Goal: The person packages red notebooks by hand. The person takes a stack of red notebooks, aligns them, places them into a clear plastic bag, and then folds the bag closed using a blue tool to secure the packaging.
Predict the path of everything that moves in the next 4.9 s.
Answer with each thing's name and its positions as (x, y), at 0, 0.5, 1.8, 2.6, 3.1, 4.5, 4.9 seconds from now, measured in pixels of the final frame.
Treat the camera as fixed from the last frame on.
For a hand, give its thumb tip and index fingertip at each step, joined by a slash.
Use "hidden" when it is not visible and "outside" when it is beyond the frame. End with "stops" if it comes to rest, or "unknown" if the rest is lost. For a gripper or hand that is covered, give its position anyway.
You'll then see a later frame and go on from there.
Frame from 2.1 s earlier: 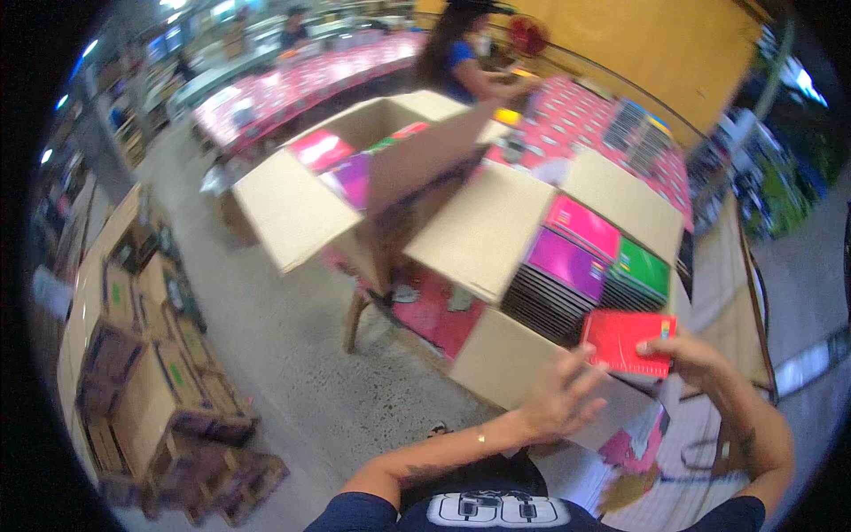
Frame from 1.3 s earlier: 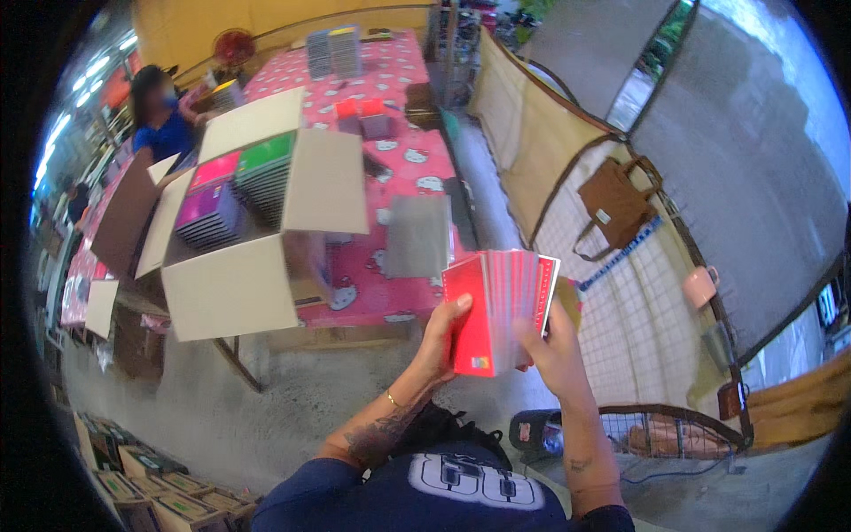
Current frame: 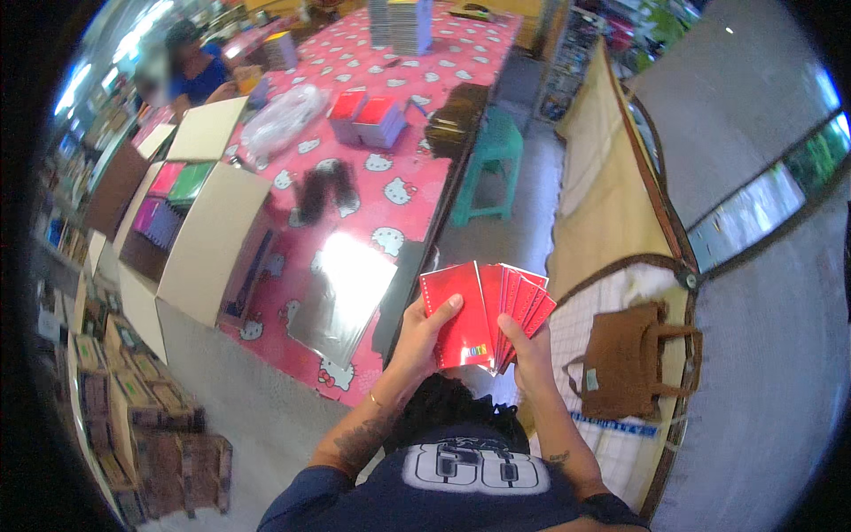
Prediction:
stack of red notebooks: (484, 315) (454, 211) (403, 161) (411, 183) (410, 171) (402, 177) (404, 188)
left hand: (457, 298)/(460, 291) (415, 193)/(416, 193) (404, 170)/(381, 180) (424, 204)/(380, 191) (425, 175)/(394, 153) (412, 185)/(375, 172) (418, 197)/(369, 198)
right hand: (503, 316)/(509, 299) (494, 203)/(492, 193) (438, 119)/(409, 132) (432, 186)/(401, 154) (429, 187)/(398, 155) (427, 185)/(389, 153) (426, 189)/(395, 171)

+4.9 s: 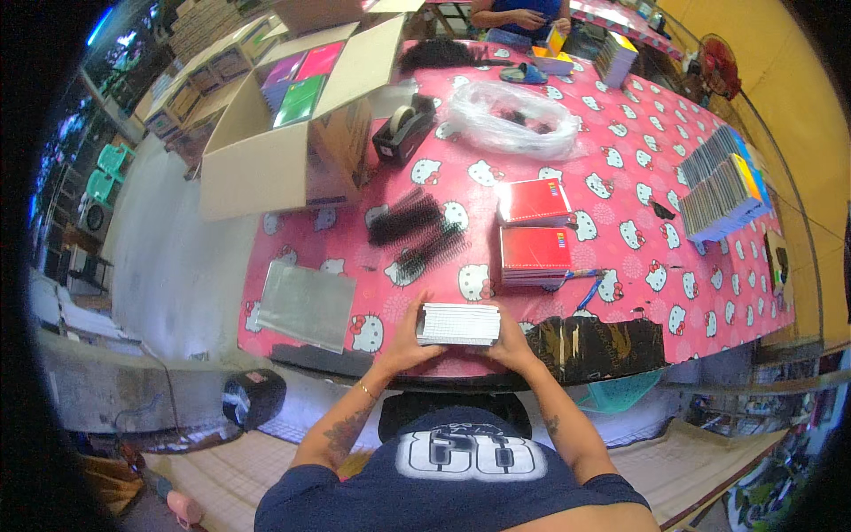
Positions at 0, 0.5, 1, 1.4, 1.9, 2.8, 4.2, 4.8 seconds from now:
stack of red notebooks: (459, 325) (516, 286) (545, 244) (543, 264) stops
red notebook: hidden hidden hidden (567, 231) (545, 241) (547, 239) stops
black spiral coil: hidden hidden hidden hidden hidden (491, 256) (511, 220) (518, 219)
left hand: (444, 349)/(425, 291) (500, 289)/(477, 257) (536, 272)/(541, 249) (540, 241)/(553, 221) (447, 243)/(440, 236) (503, 231)/(506, 213) (521, 231)/(523, 209) (526, 230)/(528, 215)
right hand: (466, 352)/(483, 304) (538, 283)/(552, 259) (594, 238)/(592, 223) (558, 249)/(573, 213) (559, 246)/(559, 227) (563, 239)/(560, 221) (561, 245)/(558, 231) (560, 244)/(557, 230)

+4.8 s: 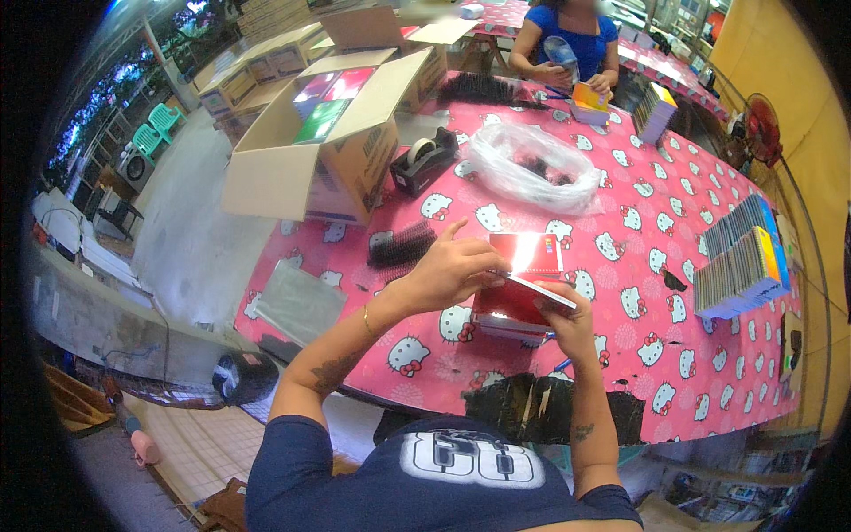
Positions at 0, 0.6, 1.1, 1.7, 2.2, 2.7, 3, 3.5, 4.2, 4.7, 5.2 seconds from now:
black spiral coil: (492, 271) (487, 266) (495, 264) (478, 246) (484, 247) (517, 286) (521, 286) (522, 275) (498, 259) (486, 253) (532, 282)
left hand: (498, 283)/(503, 269) (511, 295)/(495, 239) (499, 272)/(500, 242) (525, 343)/(517, 287) (534, 343)/(526, 283) (529, 311)/(514, 286) (516, 327)/(508, 293) (518, 281)/(521, 269) (537, 299)/(522, 234) (552, 297)/(543, 230) (539, 292)/(542, 262)
right hand: (537, 303)/(536, 288) (532, 303)/(531, 284) (535, 301)/(533, 281) (535, 300)/(534, 278) (532, 307)/(532, 282) (527, 304)/(524, 285) (526, 304)/(523, 287) (524, 295)/(522, 279) stops

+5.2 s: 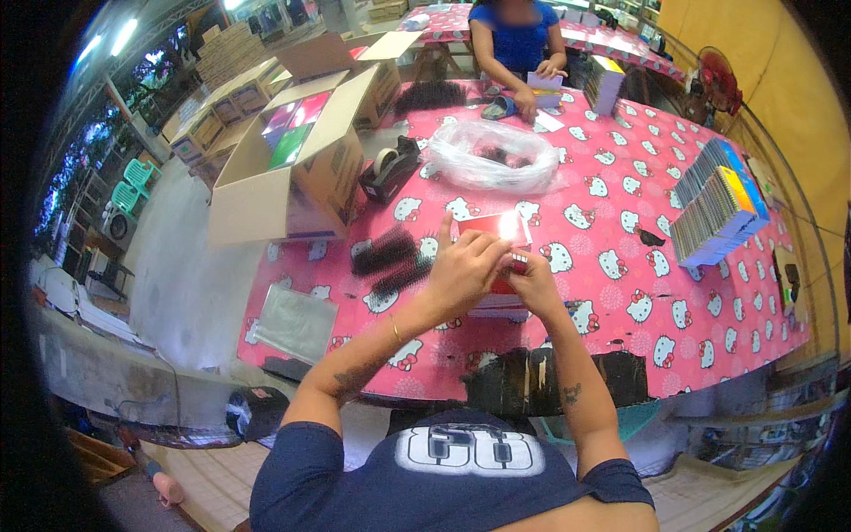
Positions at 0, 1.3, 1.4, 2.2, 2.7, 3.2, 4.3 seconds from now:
red notebook: (508, 271) (560, 398) (553, 400) (499, 371) (498, 372) (527, 378) (600, 304)
blue-handled pliers: hidden (534, 306) (535, 309) (470, 392) (470, 388) (420, 355) (415, 346)
left hand: (506, 262)/(503, 234) (573, 320)/(570, 299) (568, 324)/(567, 302) (460, 381)/(473, 390) (466, 380)/(476, 381) (421, 369)/(419, 343) (412, 363)/(411, 336)
right hand: (498, 272)/(493, 254) (577, 395)/(582, 389) (566, 396)/(571, 389) (498, 370)/(503, 362) (496, 368)/(501, 361) (536, 369)/(540, 347) (478, 487)/(481, 488)

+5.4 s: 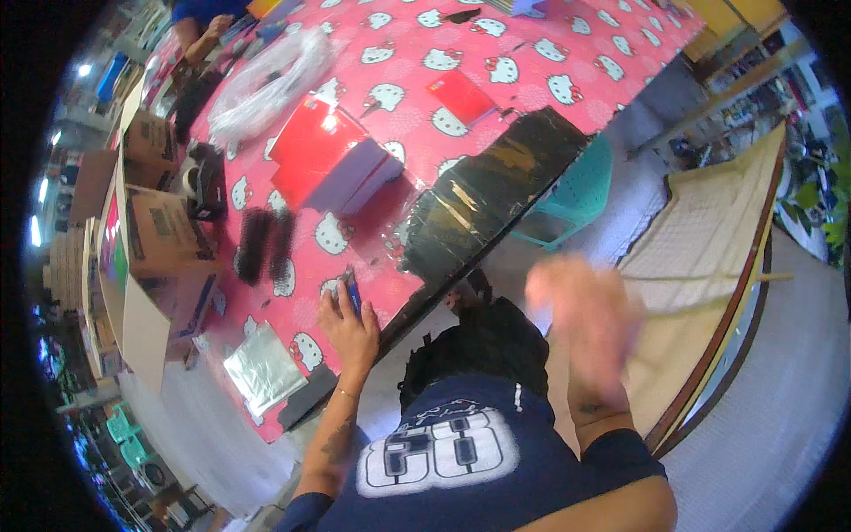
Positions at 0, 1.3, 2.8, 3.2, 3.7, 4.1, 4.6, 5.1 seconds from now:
red notebook: hidden hidden hidden (296, 166) (319, 145) (363, 166) (395, 234) (387, 236)
black spiral coil: hidden hidden hidden hidden hidden (267, 239) (288, 245) (327, 289)
left hand: (365, 306)/(338, 286) (463, 398)/(465, 398) (472, 386)/(464, 381) (334, 224)/(318, 211) (302, 169)/(293, 142) (265, 230)/(256, 226) (300, 264)/(288, 256) (333, 288)/(315, 281)
right hand: (599, 333)/(558, 302) (459, 235)/(445, 228) (467, 245)/(453, 235) (462, 248)/(450, 239) (364, 144)/(358, 102) (385, 162)/(379, 145) (408, 225)/(392, 214) (402, 233)/(389, 226)

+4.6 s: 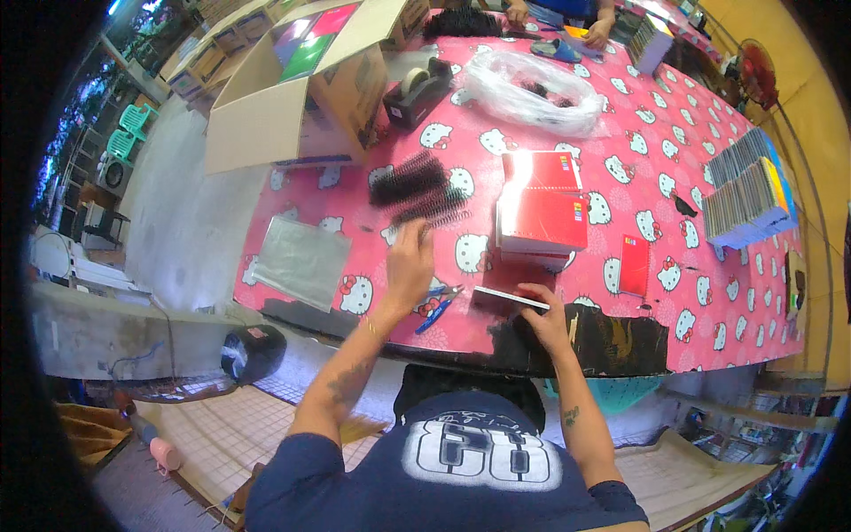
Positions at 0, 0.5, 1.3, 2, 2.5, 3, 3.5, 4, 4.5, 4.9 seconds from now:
stack of red notebooks: (543, 223) (543, 223) (538, 224) (498, 283) stops
red notebook: (508, 302) (502, 297) (563, 280) (611, 315) (524, 268) (514, 258) (511, 263) (509, 261) (516, 262) (521, 261)
black spiral coil: (439, 222) (431, 284) (489, 230) (415, 242) (479, 240) (448, 238) (430, 236) (434, 230) (460, 229) (457, 229)
left hand: (432, 244)/(429, 228) (435, 289)/(428, 269) (491, 223)/(501, 228) (423, 244)/(426, 233) (464, 267)/(496, 234) (449, 241)/(464, 213) (442, 250)/(447, 233) (446, 236)/(448, 225) (471, 249)/(468, 229) (495, 254)/(489, 210)
right hand: (523, 307)/(522, 288) (513, 306)/(510, 293) (589, 279)/(571, 257) (627, 315)/(619, 305) (542, 273)/(541, 245) (522, 270)/(516, 248) stops

